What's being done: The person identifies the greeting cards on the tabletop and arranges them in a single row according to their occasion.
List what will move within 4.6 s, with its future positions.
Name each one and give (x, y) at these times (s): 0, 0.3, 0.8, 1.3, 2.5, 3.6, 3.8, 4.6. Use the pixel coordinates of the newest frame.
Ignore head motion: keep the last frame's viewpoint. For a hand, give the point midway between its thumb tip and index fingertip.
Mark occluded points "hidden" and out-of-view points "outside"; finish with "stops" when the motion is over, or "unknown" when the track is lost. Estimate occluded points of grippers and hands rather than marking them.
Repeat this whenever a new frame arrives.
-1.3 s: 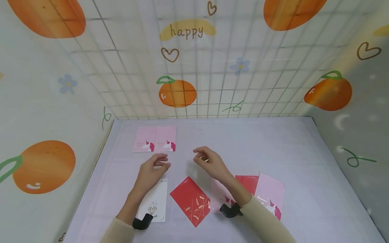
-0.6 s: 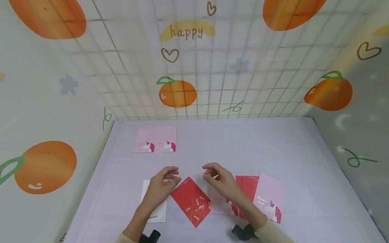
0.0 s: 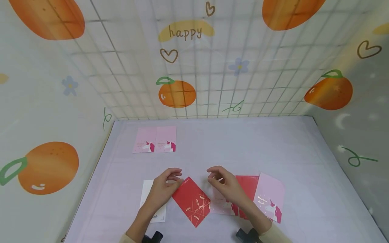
left hand: (181, 175) (184, 175) (189, 174) (192, 173) (203, 171) (211, 177) stops
right hand: (206, 176) (210, 176) (219, 175) (224, 175) (232, 174) (231, 177) stops

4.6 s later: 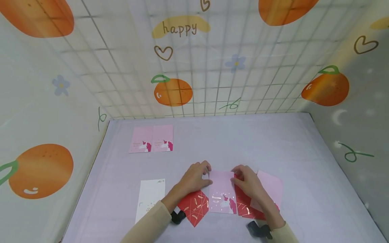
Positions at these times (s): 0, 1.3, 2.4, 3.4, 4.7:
pink unicorn greeting card: (222, 192) (222, 191) (222, 184) (221, 176) (213, 164)
left hand: (210, 176) (209, 176) (209, 187) (207, 186) (200, 176)
right hand: (230, 176) (231, 173) (232, 166) (232, 163) (223, 176)

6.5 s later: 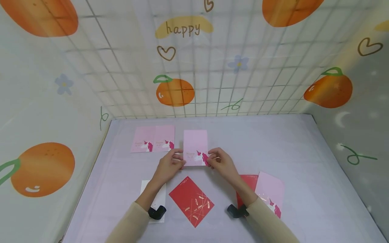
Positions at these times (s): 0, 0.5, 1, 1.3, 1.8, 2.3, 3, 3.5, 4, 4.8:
pink unicorn greeting card: (196, 148) (189, 139) (186, 135) stops
left hand: (183, 156) (177, 147) (173, 142) (174, 142) (174, 142) (174, 142) (175, 143) (179, 151) (184, 161) (190, 170)
right hand: (206, 156) (199, 147) (195, 141) (195, 141) (195, 142) (194, 142) (196, 141) (202, 148) (205, 160) (211, 170)

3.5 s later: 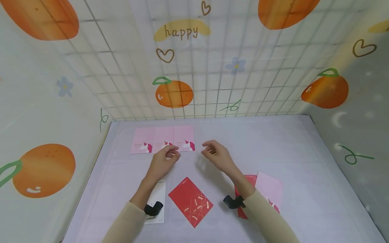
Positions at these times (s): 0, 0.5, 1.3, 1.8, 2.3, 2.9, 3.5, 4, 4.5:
left hand: (178, 152) (183, 162) (189, 170) (192, 171) (201, 170) (218, 169) (239, 172) (253, 172) (257, 178)
right hand: (201, 149) (204, 160) (210, 170) (216, 171) (229, 170) (252, 166) (278, 171) (279, 177) (279, 184)

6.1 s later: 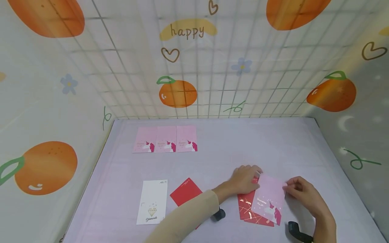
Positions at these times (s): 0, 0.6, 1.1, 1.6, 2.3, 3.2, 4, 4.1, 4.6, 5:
pink unicorn greeting card: (269, 198) (270, 196) (260, 188) (238, 182) (215, 183) (210, 182) (210, 175) (211, 175) (206, 167) (202, 161)
left hand: (259, 178) (257, 174) (249, 166) (228, 162) (203, 165) (196, 173) (197, 186) (197, 186) (193, 180) (190, 174)
right hand: (282, 185) (281, 177) (271, 170) (250, 165) (224, 164) (219, 162) (221, 156) (221, 156) (218, 162) (215, 169)

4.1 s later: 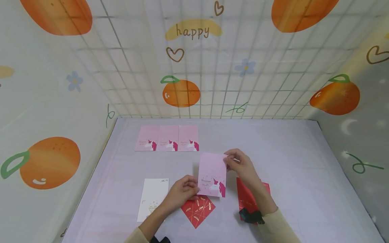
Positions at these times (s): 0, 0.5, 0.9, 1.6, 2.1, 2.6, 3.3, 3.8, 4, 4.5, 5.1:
pink unicorn greeting card: (212, 175) (208, 167) (204, 161) (205, 160) (205, 161) (206, 157) (213, 135) (211, 133) (211, 135) stops
left hand: (198, 185) (195, 179) (191, 173) (192, 172) (192, 172) (191, 171) (181, 171) (179, 171) (179, 171) (180, 172) (163, 173)
right hand: (223, 156) (220, 162) (216, 169) (216, 171) (216, 171) (217, 167) (223, 145) (220, 140) stops

